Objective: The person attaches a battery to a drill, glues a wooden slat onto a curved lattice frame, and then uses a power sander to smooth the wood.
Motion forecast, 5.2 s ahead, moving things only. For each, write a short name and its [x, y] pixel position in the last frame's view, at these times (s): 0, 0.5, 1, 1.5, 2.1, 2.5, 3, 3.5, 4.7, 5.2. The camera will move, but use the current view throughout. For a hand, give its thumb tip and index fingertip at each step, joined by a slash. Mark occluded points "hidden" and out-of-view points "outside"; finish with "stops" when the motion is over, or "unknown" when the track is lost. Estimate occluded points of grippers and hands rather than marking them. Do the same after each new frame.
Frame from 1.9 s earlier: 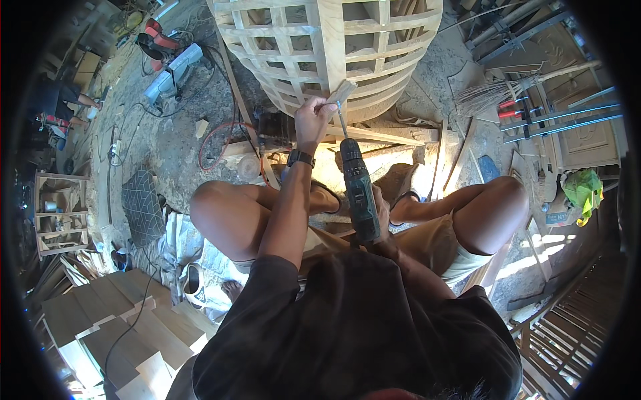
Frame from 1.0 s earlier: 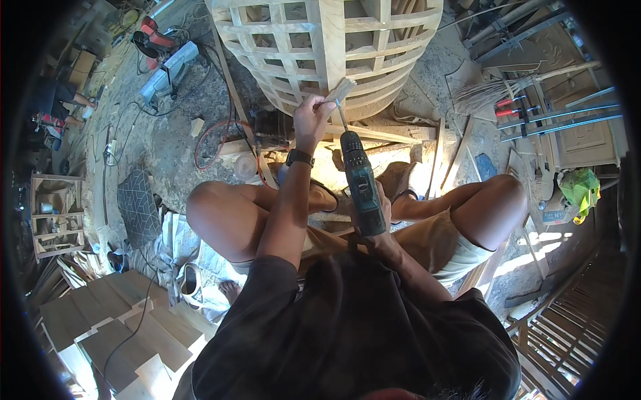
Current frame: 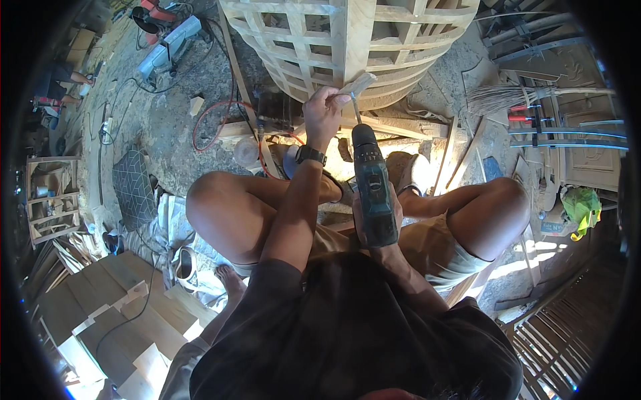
teal cordless drill: [373, 186] [373, 190] [376, 195] [375, 193] [373, 194] [367, 192] [407, 187] [415, 182] [555, 266] [527, 244]
left hand: [346, 95]/[339, 92] [350, 98]/[341, 94] [351, 100]/[343, 97] [350, 101]/[343, 97] [347, 102]/[341, 98] [349, 102]/[342, 98] outside outside [323, 41]/[292, 16] [309, 114]/[308, 107]
right hand: [356, 197]/[365, 187] [355, 200]/[363, 188] [355, 209]/[367, 196] [354, 209]/[363, 198] [356, 206]/[369, 196] [357, 205]/[370, 186] [384, 201]/[404, 179] [396, 196]/[396, 187] [571, 312]/[585, 295] [529, 249]/[530, 214]

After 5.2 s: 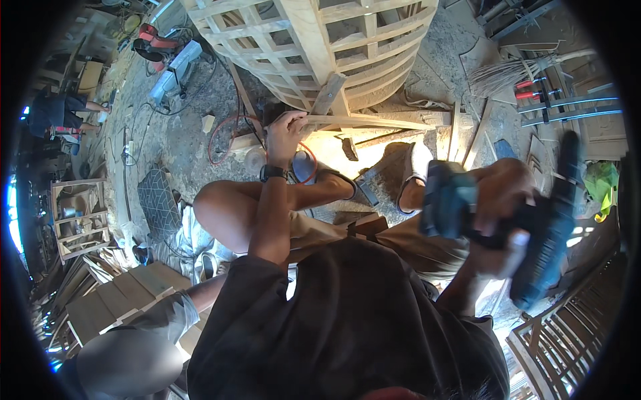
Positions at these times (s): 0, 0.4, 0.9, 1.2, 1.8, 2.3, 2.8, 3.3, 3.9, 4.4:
teal cordless drill: [521, 228] [371, 198] [338, 206] [340, 204] [337, 204] [339, 203] [335, 203] [335, 202] stops
right hand: [521, 233]/[524, 193] [360, 211]/[369, 191] [338, 225]/[347, 193] [338, 223]/[350, 193] [340, 217]/[348, 192] [350, 210]/[350, 192] [349, 209]/[348, 194] [347, 207]/[347, 192] stops

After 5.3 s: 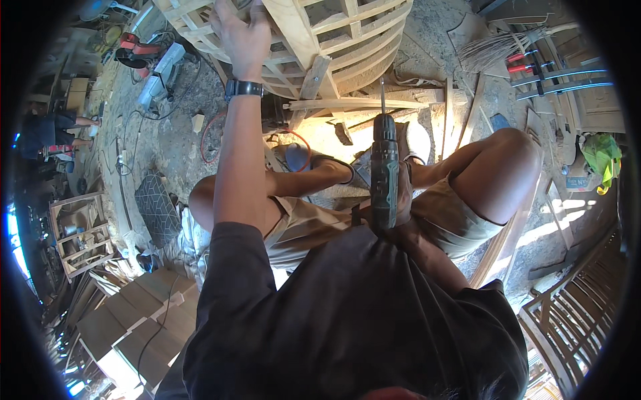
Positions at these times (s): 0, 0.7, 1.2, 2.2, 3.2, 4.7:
teal cordless drill: [385, 172] [403, 161] [438, 159] [529, 217] [508, 220] [507, 218]
left hand: outside [236, 14]/outside [282, 99]/[283, 93] [284, 93]/[280, 93] [317, 103]/[311, 75] [288, 101]/[276, 90]
right hand: [371, 190]/[389, 164] [375, 172]/[389, 159] [388, 166]/[395, 159] [520, 206]/[527, 207] [480, 210]/[492, 220] [451, 197]/[463, 196]

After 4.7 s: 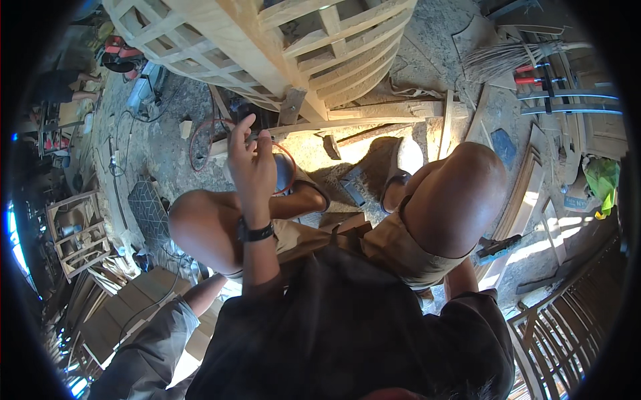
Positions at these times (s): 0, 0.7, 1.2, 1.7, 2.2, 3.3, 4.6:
long thin wooden slat: [447, 122] [447, 122] [447, 122] [447, 122] [447, 122] [447, 122] [450, 145]
left hand: [265, 131]/[252, 117] [270, 128]/[271, 127] [272, 128]/[266, 126] [231, 143]/[237, 139] [162, 203]/[161, 186] [133, 202]/[129, 188] [162, 206]/[153, 190]
right hand: [442, 214]/[455, 212] [441, 216]/[453, 213] [440, 215]/[451, 212] [448, 217]/[459, 214] [438, 205]/[448, 199] [428, 190]/[433, 186] [422, 200]/[428, 198]

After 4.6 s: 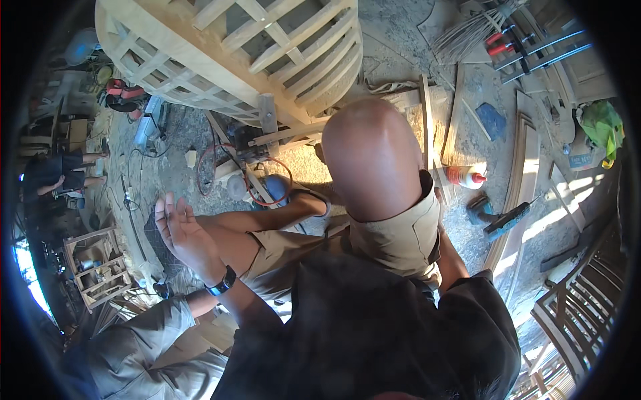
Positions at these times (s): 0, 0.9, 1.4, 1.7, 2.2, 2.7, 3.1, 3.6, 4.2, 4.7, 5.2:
long thin wooden slat: [428, 125] [432, 9] [336, 17] [351, 15] outside outside [326, 14] [321, 21] [313, 28] [299, 39] [476, 18]
left hand: [167, 213]/[159, 201] [191, 144]/[176, 116] [148, 42]/[135, 1] [161, 93]/[145, 62] [316, 106]/[317, 92] [321, 86]/[326, 81] [326, 85]/[328, 81] [327, 85]/[328, 81] [323, 85]/[324, 81] [316, 89]/[318, 87] [323, 90]/[333, 97]
right hand: [421, 190]/[427, 188] [430, 115]/[424, 101] [418, 80]/[418, 68] [477, 31]/[492, 23] unknown

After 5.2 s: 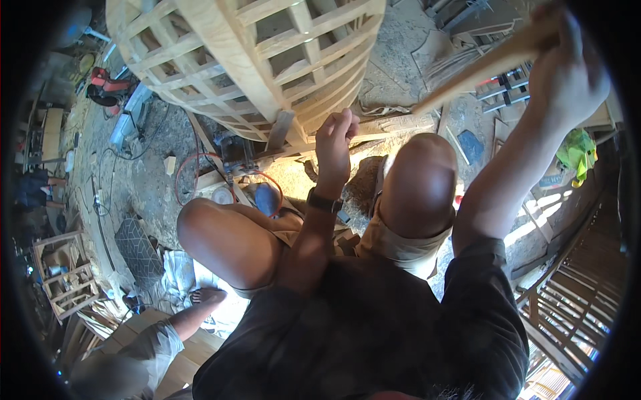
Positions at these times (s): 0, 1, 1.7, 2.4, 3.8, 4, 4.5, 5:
angle grinder with sanding disc: hidden hidden hidden [222, 215] [342, 87] [356, 93] [333, 150] [323, 173]
orange power cord: [199, 162] [199, 162] [199, 162] [199, 162] [199, 162] [211, 165] [223, 177] [237, 176]
left hand: [344, 113]/[353, 120] outside outside [254, 217]/[244, 212] [215, 139]/[233, 122] [234, 184]/[229, 179] [239, 205]/[239, 200] [236, 202]/[258, 205]

